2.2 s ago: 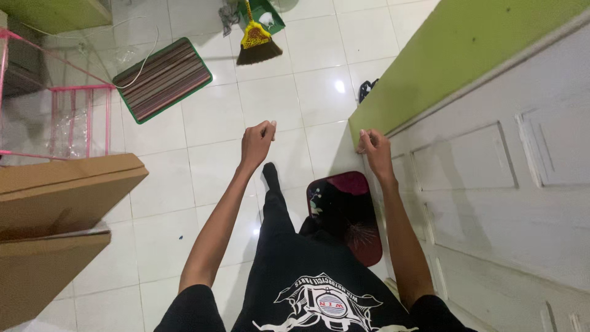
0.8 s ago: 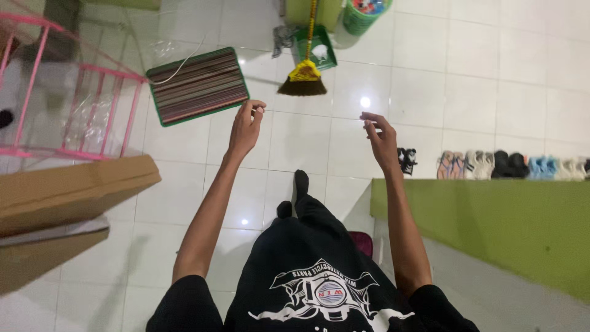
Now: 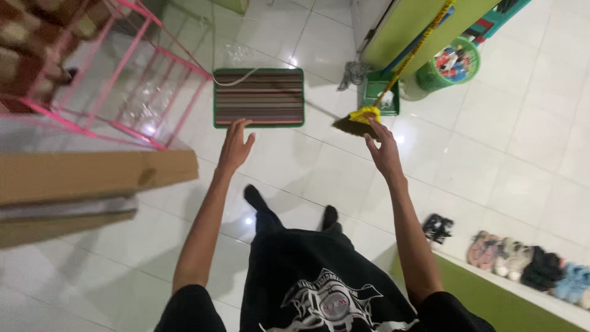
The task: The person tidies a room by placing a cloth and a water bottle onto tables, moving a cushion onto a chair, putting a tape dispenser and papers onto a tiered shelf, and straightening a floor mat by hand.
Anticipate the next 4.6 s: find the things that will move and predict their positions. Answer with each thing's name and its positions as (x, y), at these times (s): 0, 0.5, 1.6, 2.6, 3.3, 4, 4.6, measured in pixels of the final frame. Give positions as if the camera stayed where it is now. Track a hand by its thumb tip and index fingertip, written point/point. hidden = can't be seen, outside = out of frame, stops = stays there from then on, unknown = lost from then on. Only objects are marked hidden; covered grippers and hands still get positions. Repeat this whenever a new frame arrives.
striped mat with green border: (259, 97) (259, 97) (259, 93) (281, 69) (286, 56) stops
left hand: (253, 135)/(248, 121) (208, 90)/(203, 70) (240, 121)/(234, 115) (263, 75)/(260, 67) (264, 74)/(260, 72) (352, 33)/(331, 42) (456, 23)/(439, 30)
right hand: (364, 137)/(369, 118) (302, 106)/(312, 84) (282, 118)/(282, 108) (299, 95)/(305, 85) (307, 83)/(308, 82) (392, 91)/(395, 91) (479, 119)/(474, 127)

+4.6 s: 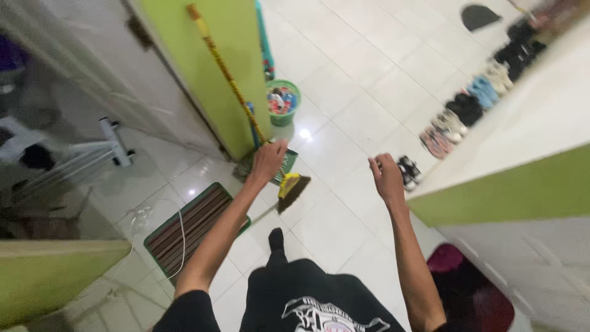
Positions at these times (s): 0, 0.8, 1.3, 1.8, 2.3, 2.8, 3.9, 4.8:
left hand: (285, 139)/(280, 148) (403, 87)/(401, 84) (433, 47)/(415, 56) (440, 11)/(443, 13) outside outside outside outside
right hand: (369, 160)/(373, 164) (458, 109)/(462, 110) (490, 78)/(495, 77) (503, 33)/(505, 31) outside outside outside outside

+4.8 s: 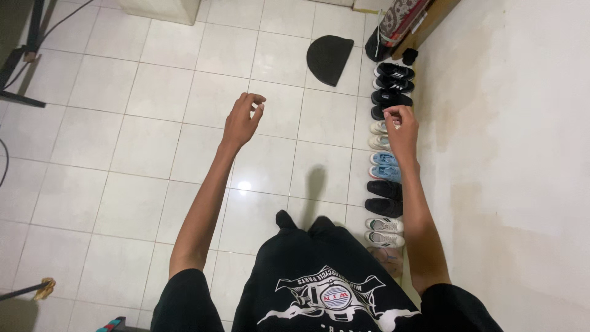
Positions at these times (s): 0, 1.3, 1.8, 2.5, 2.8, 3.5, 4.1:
left hand: (263, 107)/(264, 101) outside outside outside outside (276, 25)/(277, 24) (277, 47)/(279, 46)
right hand: (387, 113)/(387, 112) outside outside outside outside (315, 42)/(319, 40) (317, 57)/(320, 51)

